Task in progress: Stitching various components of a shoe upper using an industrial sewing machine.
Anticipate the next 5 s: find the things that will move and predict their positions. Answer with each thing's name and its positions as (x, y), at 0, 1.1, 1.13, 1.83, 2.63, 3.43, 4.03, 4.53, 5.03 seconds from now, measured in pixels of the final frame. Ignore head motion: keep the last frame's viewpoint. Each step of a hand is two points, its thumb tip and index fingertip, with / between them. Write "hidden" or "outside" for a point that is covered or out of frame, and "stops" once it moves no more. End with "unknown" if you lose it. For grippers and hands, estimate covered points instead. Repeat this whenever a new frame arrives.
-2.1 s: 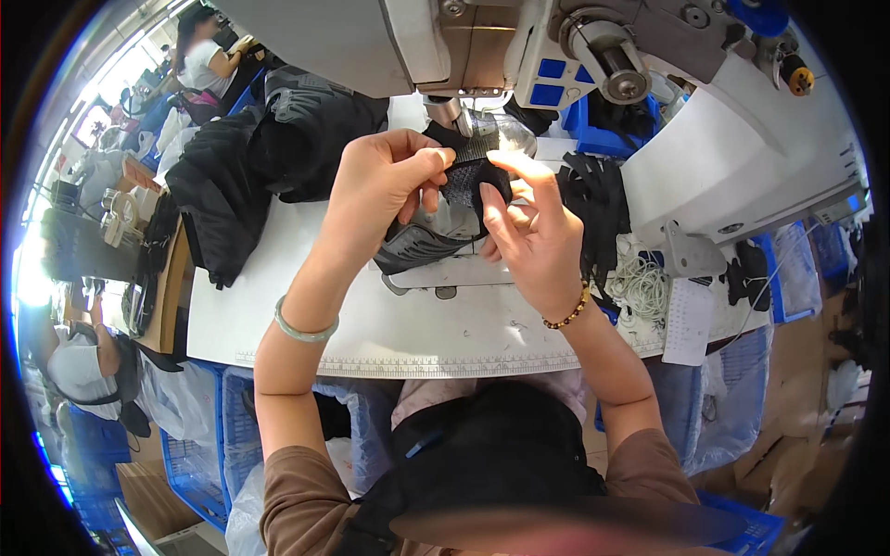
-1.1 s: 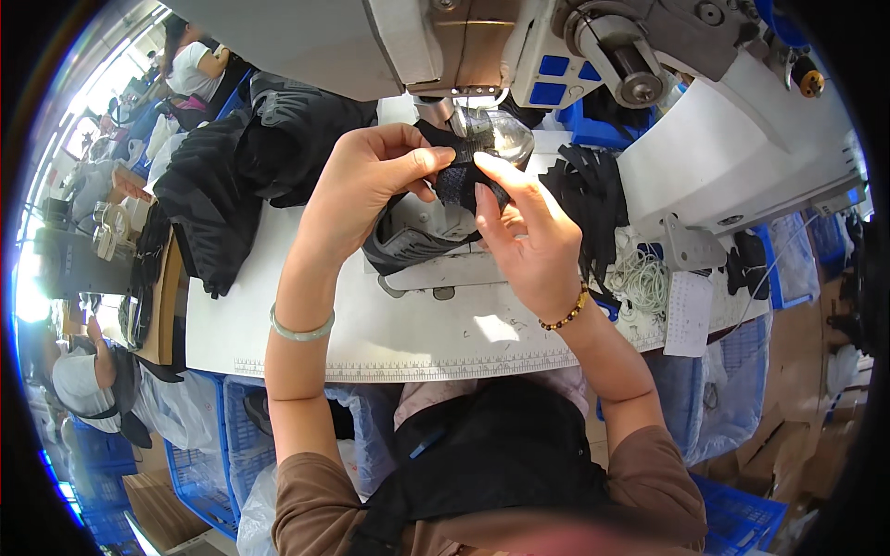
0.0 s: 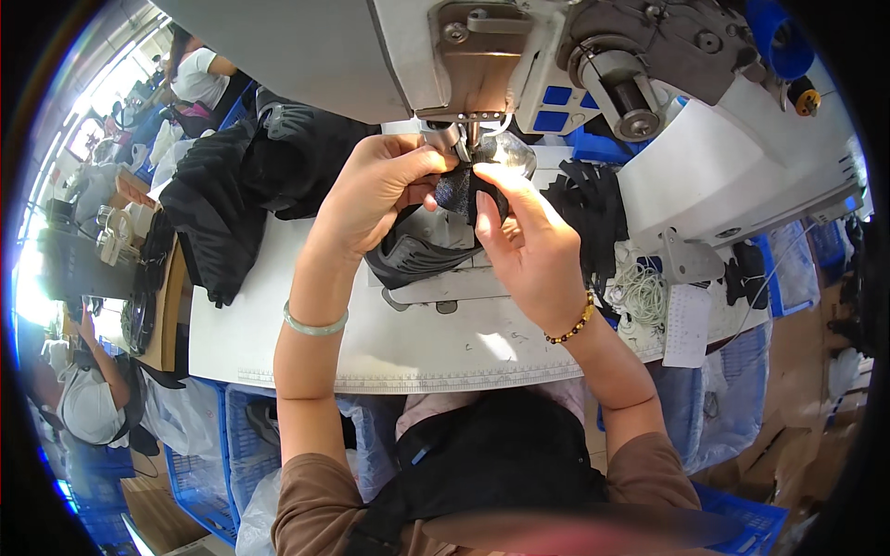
black and grey shoe upper: (434, 227) (449, 236) (449, 237) (326, 300) (322, 284) (326, 330) (223, 225) (210, 207) (210, 207)
black webbing strip: (463, 167) hidden hidden (352, 289) (348, 297) hidden hidden hidden hidden
left hand: (444, 152)/(453, 165) (438, 147)/(449, 158) (437, 145)/(448, 156) (277, 279)/(262, 266) (340, 303)/(349, 294) (269, 330)/(272, 312) (183, 246)/(190, 242) (227, 160)/(211, 154) (287, 163)/(263, 152)
right hand: (478, 212)/(484, 174) (504, 218)/(532, 204) (505, 217)/(533, 202) (359, 273)/(365, 259) (384, 319)/(346, 317) (382, 411)/(361, 407) (234, 329)/(230, 316) (235, 326)/(231, 310) (405, 331)/(395, 327)

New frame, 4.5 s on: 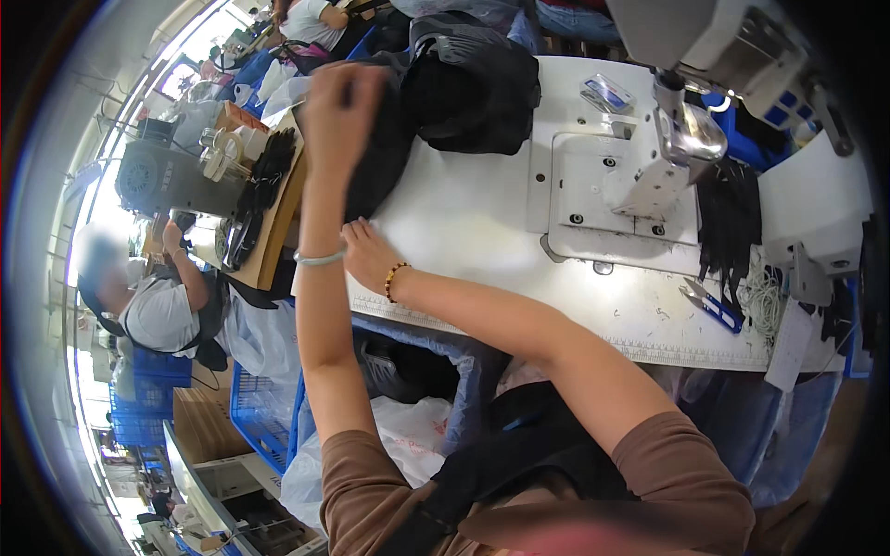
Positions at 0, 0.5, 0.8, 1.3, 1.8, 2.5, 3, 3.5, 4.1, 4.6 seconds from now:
black and grey shoe upper: hidden (461, 77) (455, 62) (431, 55) (597, 180) (633, 169) (641, 165) (625, 168) stops
black webbing strip: hidden hidden hidden hidden hidden hidden hidden hidden (723, 275) (691, 271)
left hand: (385, 76)/(362, 70) (448, 94)/(423, 78) (434, 92)/(427, 82) (404, 39)/(390, 48) (553, 133)/(582, 129) (607, 91)/(625, 100) (634, 104)/(629, 118) (609, 204)/(625, 201) (618, 250)/(627, 248) (687, 259)/(681, 262)
right hand: (350, 254)/(348, 237) (550, 286)/(540, 280) (550, 278)/(538, 274) (543, 282)/(533, 272) (620, 218)/(611, 223) (668, 178)/(664, 192) (668, 169)/(668, 182) (734, 250)/(742, 244) (729, 264)/(735, 266) (689, 277)/(706, 272)

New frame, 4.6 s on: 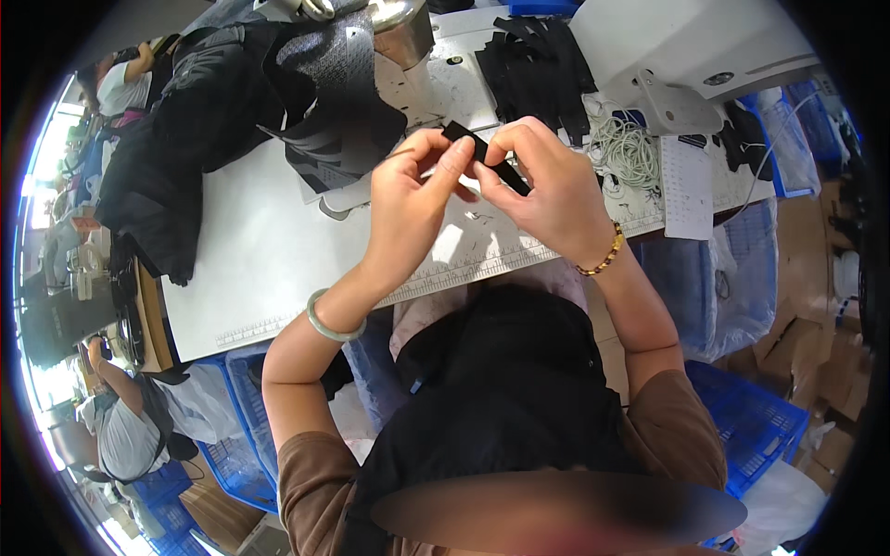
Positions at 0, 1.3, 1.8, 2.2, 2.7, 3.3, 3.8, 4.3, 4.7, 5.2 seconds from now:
black and grey shoe upper: (338, 111) (338, 111) (338, 111) (338, 111) (338, 111) (344, 137) (340, 109) (336, 108) (335, 110) (343, 112)
black webbing strip: (485, 158) (476, 165) (463, 152) (460, 147) (437, 137) (321, 59) (339, 46) (349, 45) (347, 42) (347, 34)
left hand: (468, 148)/(472, 154) (466, 162)/(465, 150) (442, 155)/(445, 142) (426, 155)/(440, 156) (397, 138)/(408, 144) (289, 53)/(302, 59) (308, 51)/(313, 71) (320, 43)/(327, 69) (330, 41)/(332, 61) (320, 34)/(337, 41)
right hand: (488, 166)/(505, 151) (486, 155)/(487, 139) (483, 153)/(487, 124) (476, 161)/(461, 127) (455, 158)/(441, 121) (379, 70)/(415, 53) (384, 83)/(362, 44) (384, 91)/(364, 46) (382, 87)/(361, 40) (380, 77)/(363, 39)

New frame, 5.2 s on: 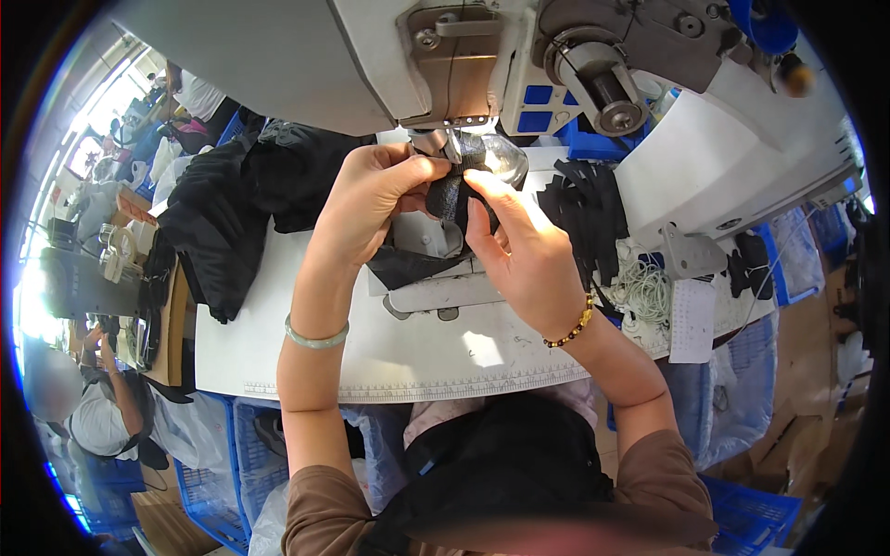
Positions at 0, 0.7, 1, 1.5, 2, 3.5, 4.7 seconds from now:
black and grey shoe upper: (434, 229) (436, 231) (439, 237) (442, 242) (423, 241) (327, 309) (227, 248)
black webbing strip: (458, 168) (453, 173) (448, 179) (440, 189) (432, 199) (371, 320) hidden
left hand: (435, 160)/(445, 169) (428, 155)/(434, 165) (426, 146)/(433, 160) (425, 160)/(438, 168) (416, 197)/(412, 204) (359, 311)/(365, 311) (186, 268)/(193, 266)
right hand: (475, 214)/(472, 180) (472, 216)/(488, 180) (484, 211)/(516, 194) (490, 226)/(516, 218) (499, 214)/(484, 180) (412, 337)/(371, 342) (250, 344)/(247, 330)

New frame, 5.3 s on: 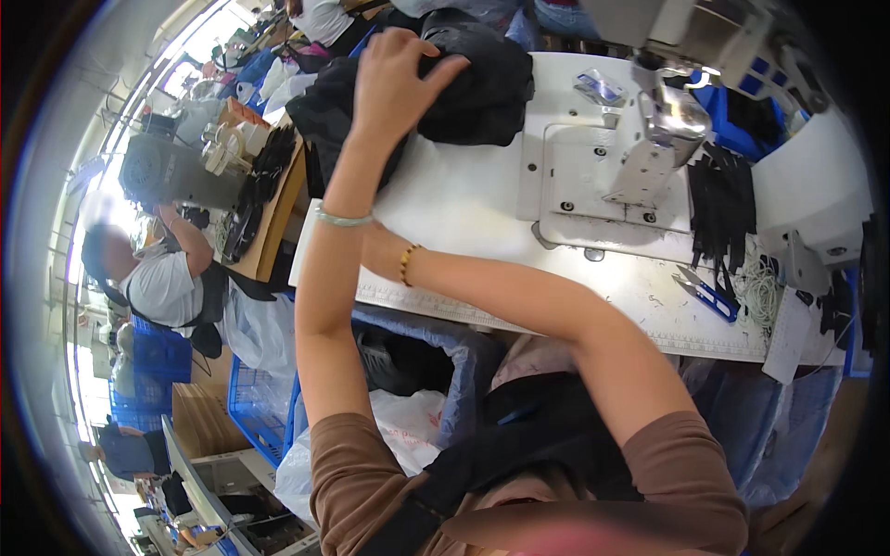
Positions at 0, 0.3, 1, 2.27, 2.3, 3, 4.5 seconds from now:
black and grey shoe upper: (459, 76) (452, 66) (442, 67) (585, 147) (591, 148) (575, 142) (575, 142)
black webbing strip: hidden hidden hidden hidden hidden (717, 245) (641, 251)
left hand: (461, 65)/(431, 52) (481, 79)/(434, 71) (430, 80)/(404, 84) (577, 69)/(585, 74) (571, 67)/(577, 74) (595, 229)/(611, 221) (633, 249)/(644, 232)
right hand: (355, 249)/(350, 237) (493, 281)/(483, 274) (530, 275)/(521, 270) (637, 155)/(628, 158) (638, 154)/(628, 157) (718, 223)/(729, 225) (648, 252)/(649, 242)

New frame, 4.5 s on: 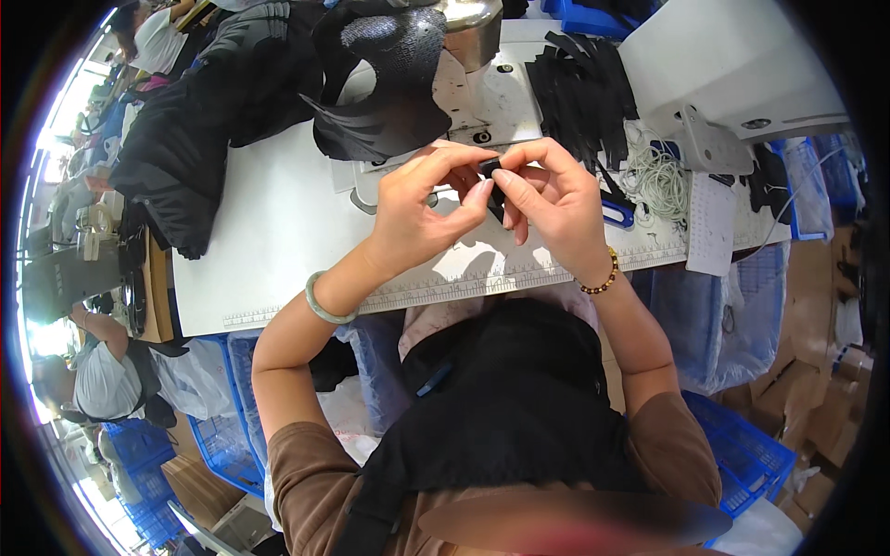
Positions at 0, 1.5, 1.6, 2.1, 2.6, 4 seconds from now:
black and grey shoe upper: (378, 90) (378, 90) (378, 90) (385, 123) (392, 101) (391, 106)
black webbing strip: (492, 183) (487, 171) (484, 171) (376, 22) (400, 33) (411, 26)
left hand: (483, 182)/(491, 160) (451, 175)/(458, 183) (448, 175)/(448, 185) (330, 37)/(339, 59) (367, 39)/(377, 57) (389, 17)/(398, 33)
right hand: (501, 182)/(502, 170) (494, 199)/(490, 157) (491, 198)/(488, 156) (428, 61)/(468, 61) (434, 82)/(426, 39) (441, 74)/(430, 30)

